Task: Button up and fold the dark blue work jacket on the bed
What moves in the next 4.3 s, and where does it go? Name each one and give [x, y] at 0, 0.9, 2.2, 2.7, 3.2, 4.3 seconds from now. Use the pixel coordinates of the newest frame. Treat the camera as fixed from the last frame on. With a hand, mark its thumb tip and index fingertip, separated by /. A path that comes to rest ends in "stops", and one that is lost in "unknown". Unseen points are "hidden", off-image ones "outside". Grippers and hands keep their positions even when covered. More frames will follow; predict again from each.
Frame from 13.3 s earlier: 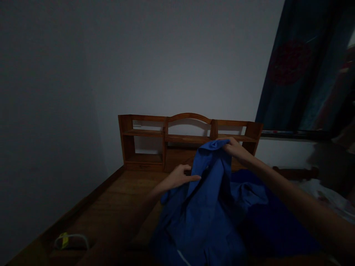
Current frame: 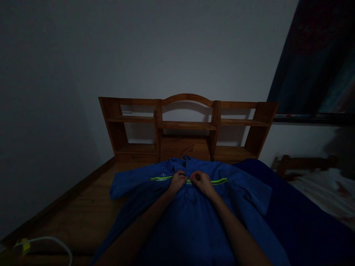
dark blue work jacket with neon stripe: [189, 214] [190, 216] hidden [190, 203] [188, 199] [189, 203]

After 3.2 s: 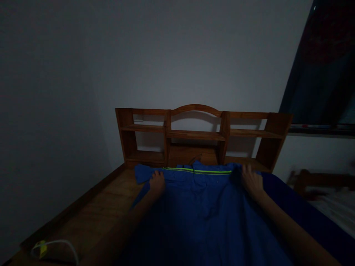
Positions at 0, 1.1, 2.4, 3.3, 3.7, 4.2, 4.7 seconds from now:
dark blue work jacket with neon stripe: [197, 214] [197, 218] [199, 222] stops
left hand: [164, 177]/[165, 174] [194, 192]/[196, 190] [195, 186]/[197, 185] [197, 190]/[200, 187] unknown
right hand: [240, 174]/[241, 168] [207, 193]/[203, 192] [203, 188]/[199, 185] [203, 187]/[202, 187] [201, 191]/[201, 189] [201, 190]/[201, 190] [204, 190]/[202, 190]

